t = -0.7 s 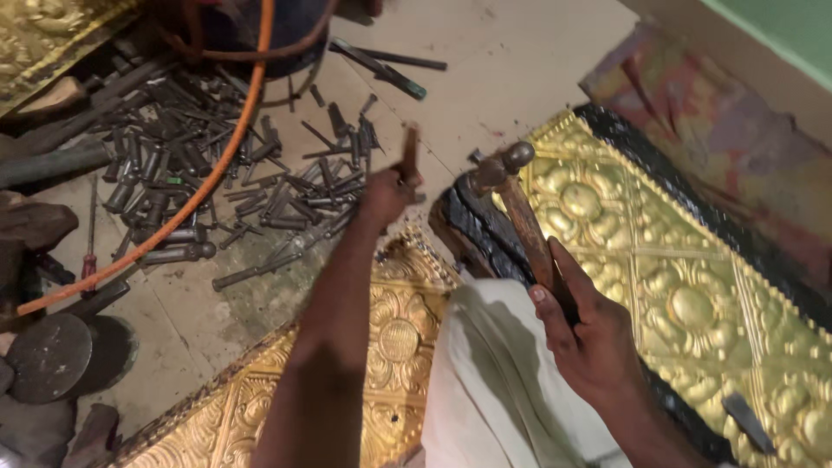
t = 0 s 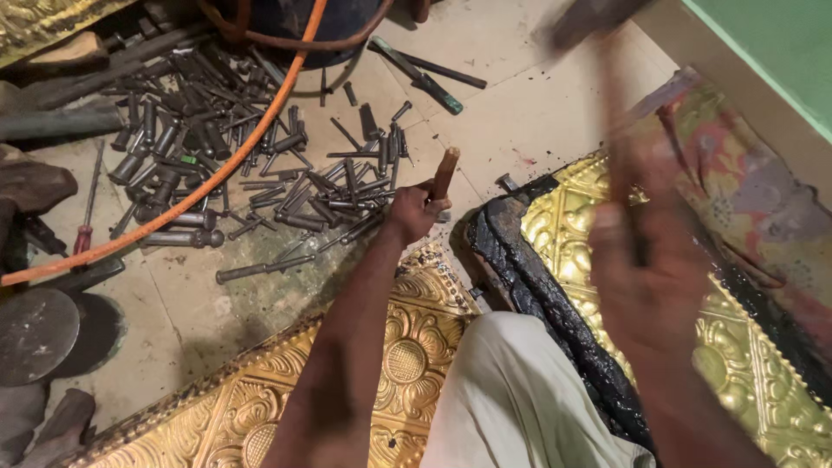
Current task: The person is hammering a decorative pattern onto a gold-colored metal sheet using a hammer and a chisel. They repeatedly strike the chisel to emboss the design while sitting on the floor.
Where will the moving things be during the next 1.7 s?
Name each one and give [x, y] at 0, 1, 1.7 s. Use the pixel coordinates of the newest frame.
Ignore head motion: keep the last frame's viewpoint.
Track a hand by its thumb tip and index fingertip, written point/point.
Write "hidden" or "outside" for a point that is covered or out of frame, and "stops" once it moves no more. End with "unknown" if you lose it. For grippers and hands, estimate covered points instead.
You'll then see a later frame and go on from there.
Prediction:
small hammer with slim wooden handle: [439, 189] [459, 155] outside
left hand: [448, 205]/[442, 196] [477, 165]/[470, 170] outside
right hand: [616, 220]/[640, 165] [831, 466]/outside outside

